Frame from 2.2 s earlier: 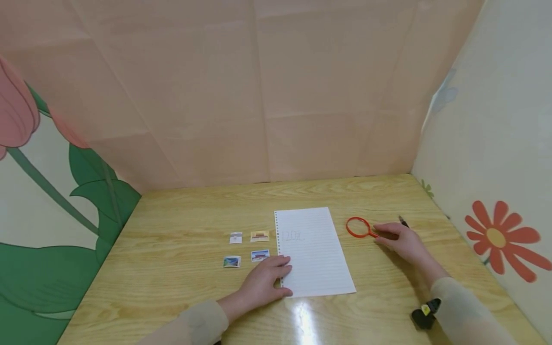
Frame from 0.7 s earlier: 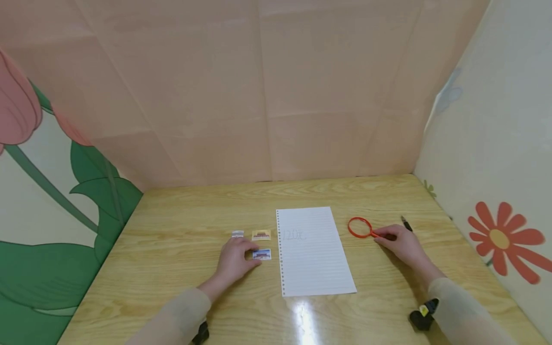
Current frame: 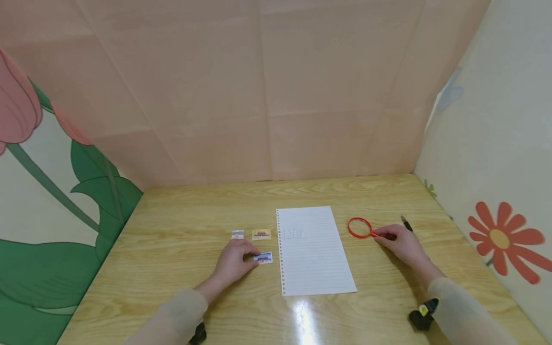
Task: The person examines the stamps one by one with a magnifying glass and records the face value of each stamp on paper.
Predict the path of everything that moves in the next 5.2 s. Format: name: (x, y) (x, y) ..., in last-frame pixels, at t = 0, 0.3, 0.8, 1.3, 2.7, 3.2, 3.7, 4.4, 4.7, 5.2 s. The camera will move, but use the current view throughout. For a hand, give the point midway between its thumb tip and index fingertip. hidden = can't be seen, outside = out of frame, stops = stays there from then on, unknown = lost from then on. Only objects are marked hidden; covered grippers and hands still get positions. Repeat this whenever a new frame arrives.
red magnifying glass: (367, 230) (367, 231) (343, 233) (299, 245) (269, 256) (268, 256) (267, 255) (295, 244) (326, 236) (366, 226)
right hand: (386, 236) (386, 236) (361, 238) (317, 247) (287, 256) (286, 257) (286, 255) (312, 247) (344, 239) (384, 230)

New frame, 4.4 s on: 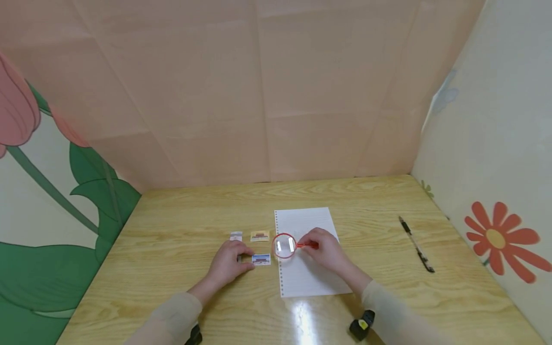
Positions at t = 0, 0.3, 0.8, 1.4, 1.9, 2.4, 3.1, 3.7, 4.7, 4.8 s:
red magnifying glass: (293, 245) (324, 237) (365, 227) stops
right hand: (311, 248) (343, 240) (382, 231) (385, 230) (384, 230) (399, 223) (415, 223) (416, 228) stops

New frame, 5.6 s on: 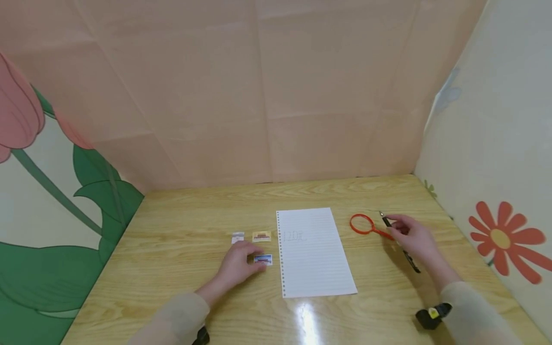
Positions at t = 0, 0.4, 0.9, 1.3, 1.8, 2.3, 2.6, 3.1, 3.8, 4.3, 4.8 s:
black pen: (399, 241) (373, 245) (359, 239) (353, 220) (338, 223) (336, 223) (335, 225) (339, 224) stops
left hand: (275, 259) (305, 264) (318, 268) stops
right hand: (398, 223) (371, 226) (352, 227) (341, 220) (329, 227) (328, 229) (329, 233) stops

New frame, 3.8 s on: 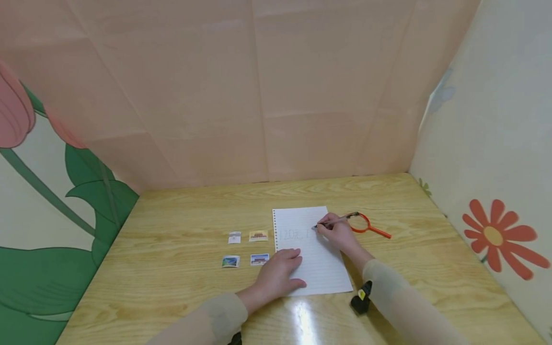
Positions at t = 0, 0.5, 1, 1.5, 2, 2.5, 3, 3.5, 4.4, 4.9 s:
black pen: (336, 220) (337, 223) (337, 223) (335, 222) (341, 221) (341, 225) (345, 223) (340, 221) (349, 222) (347, 224)
right hand: (329, 227) (331, 230) (329, 230) (329, 228) (334, 227) (334, 232) (337, 228) (334, 226) (341, 226) (340, 228)

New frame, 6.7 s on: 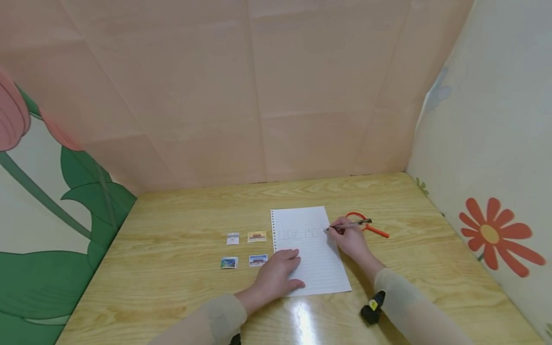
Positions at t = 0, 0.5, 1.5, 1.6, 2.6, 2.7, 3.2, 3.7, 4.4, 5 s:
black pen: (348, 225) (350, 228) (347, 226) (347, 226) (372, 230) (379, 236) (392, 238) (406, 241) stops
right hand: (341, 229) (343, 234) (340, 231) (340, 231) (359, 226) (367, 225) (393, 220) (404, 220) (411, 222) (407, 223)

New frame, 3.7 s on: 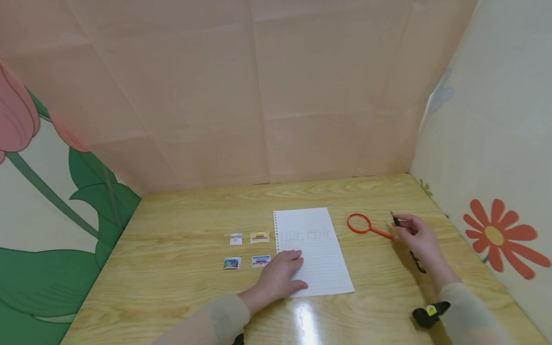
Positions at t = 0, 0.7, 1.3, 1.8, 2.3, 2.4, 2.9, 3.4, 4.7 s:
right hand: (407, 221) (415, 223) (411, 225) (411, 226) (412, 223) (412, 221) (398, 220) (388, 223) (382, 228)

